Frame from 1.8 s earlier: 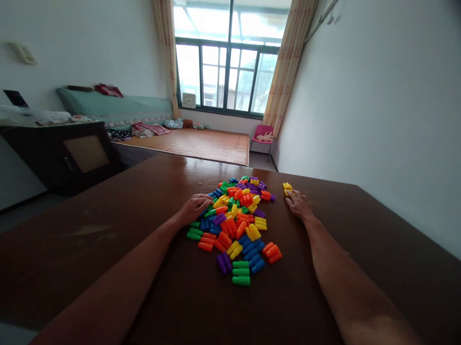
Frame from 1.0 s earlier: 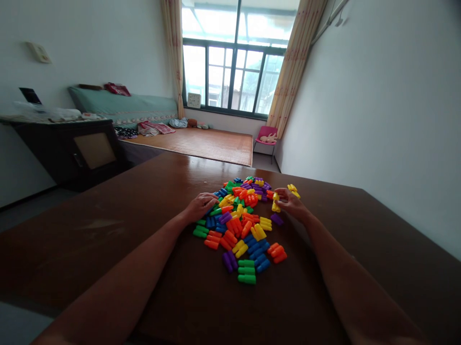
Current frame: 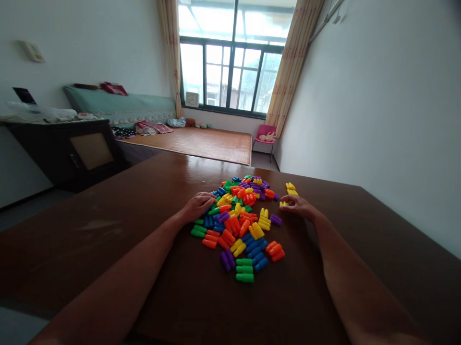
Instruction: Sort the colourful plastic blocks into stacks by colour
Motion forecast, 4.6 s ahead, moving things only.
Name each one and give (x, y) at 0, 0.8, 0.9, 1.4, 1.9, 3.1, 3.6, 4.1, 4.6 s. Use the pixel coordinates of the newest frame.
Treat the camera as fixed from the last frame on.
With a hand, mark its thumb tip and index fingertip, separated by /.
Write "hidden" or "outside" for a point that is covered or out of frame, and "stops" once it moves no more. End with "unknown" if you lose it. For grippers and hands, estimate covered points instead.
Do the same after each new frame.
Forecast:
yellow plastic block: (284, 204) (297, 182) (294, 179) (290, 185) stops
yellow plastic block: (256, 231) (256, 231) (256, 231) (256, 231) (256, 231) (256, 231) (253, 232) (256, 205) (276, 198)
right hand: (280, 208)/(281, 201) (294, 182)/(299, 180) (291, 182)/(296, 180) (289, 183)/(294, 178) (256, 181)/(254, 180) (256, 187)/(252, 185) (255, 225)/(254, 219) (261, 209)/(260, 205) (277, 205)/(278, 200)

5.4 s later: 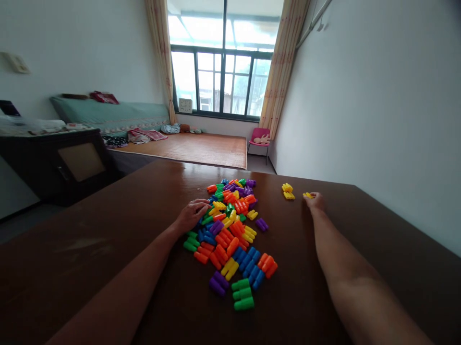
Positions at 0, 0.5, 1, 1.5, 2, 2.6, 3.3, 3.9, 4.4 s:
yellow plastic block: (308, 196) (296, 191) (295, 191) (295, 191) (295, 191) (295, 191) (295, 191) hidden hidden
yellow plastic block: hidden hidden hidden hidden (257, 192) (268, 207) (305, 187) (295, 186) (295, 189)
right hand: (304, 194)/(308, 193) (299, 196)/(296, 190) (300, 191)/(299, 185) (239, 210)/(234, 208) (257, 196)/(258, 191) (276, 211)/(270, 201) (304, 188)/(307, 185) (297, 190)/(295, 183) (301, 191)/(299, 187)

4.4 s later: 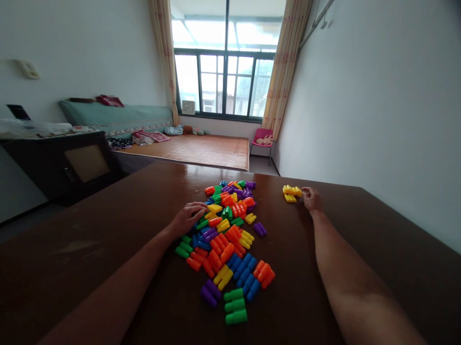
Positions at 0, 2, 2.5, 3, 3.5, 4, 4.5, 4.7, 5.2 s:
yellow plastic block: (223, 226) (314, 198) (309, 197) (307, 195) stops
right hand: (304, 193)/(302, 190) (311, 199)/(320, 200) (308, 199)/(307, 196) (307, 198)/(307, 193) (270, 192)/(268, 190) (239, 209)/(237, 207) (238, 209)/(233, 200) (235, 216)/(232, 211) (240, 203)/(237, 196)

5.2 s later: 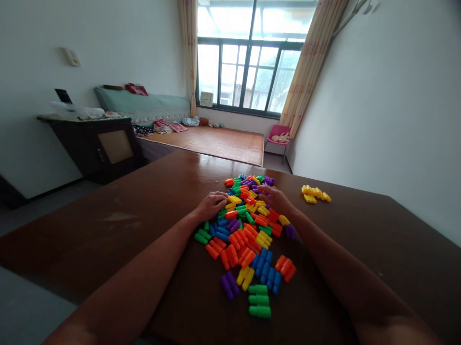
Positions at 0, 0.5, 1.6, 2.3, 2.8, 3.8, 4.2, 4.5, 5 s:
yellow plastic block: (251, 208) (252, 207) hidden (317, 201) stops
yellow plastic block: (284, 220) (284, 220) (284, 220) (284, 220) (293, 218) (328, 204) stops
yellow plastic block: hidden hidden (263, 210) (263, 210) (263, 210) (263, 210) (263, 210) (264, 210) (281, 193)
right hand: (260, 197)/(257, 190) (253, 208)/(248, 204) unknown

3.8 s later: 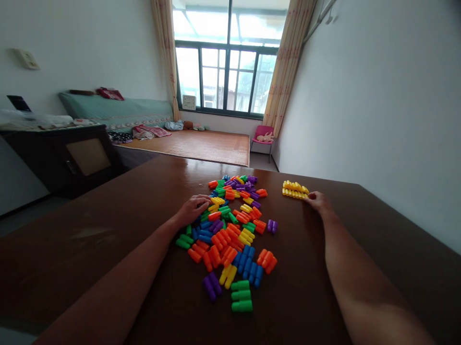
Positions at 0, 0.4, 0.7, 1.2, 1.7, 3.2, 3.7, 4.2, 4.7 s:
yellow plastic block: (246, 209) (246, 209) (246, 209) (261, 191) (314, 198) (309, 198) stops
yellow plastic block: (248, 201) (248, 201) (248, 201) (248, 201) (248, 201) (245, 195) (275, 182) (268, 185) (286, 190)
right hand: (305, 199)/(308, 197) (253, 198)/(251, 196) (246, 210)/(242, 206) (265, 191)/(265, 187) (315, 198)/(319, 199) (248, 199)/(244, 194) (274, 186)/(273, 184) (269, 189)/(270, 187) (290, 190)/(291, 190)

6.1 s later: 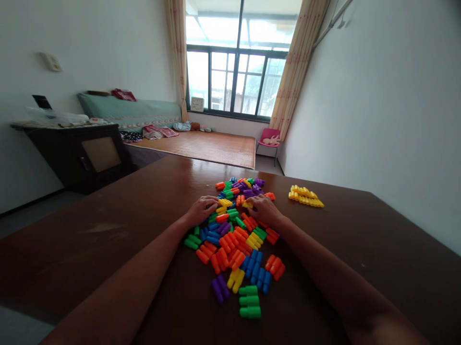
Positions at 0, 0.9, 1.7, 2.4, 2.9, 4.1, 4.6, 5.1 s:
yellow plastic block: (248, 204) (305, 187) (297, 189) (297, 190) hidden hidden hidden hidden
yellow plastic block: (225, 203) (225, 203) (225, 203) (233, 209) (300, 184) (299, 190) stops
orange plastic block: (270, 196) (270, 196) (270, 196) (270, 196) (270, 196) (273, 199) (294, 209) (262, 219)
left hand: (218, 205)/(221, 207) (218, 205)/(220, 207) (218, 206)/(220, 206) (223, 214)/(227, 213) stops
right hand: (249, 208)/(247, 204) (305, 188)/(308, 186) (299, 187)/(299, 186) (233, 215)/(227, 206) (298, 185)/(301, 184) (276, 201)/(272, 198) (290, 205)/(300, 213) (265, 219)/(270, 219)

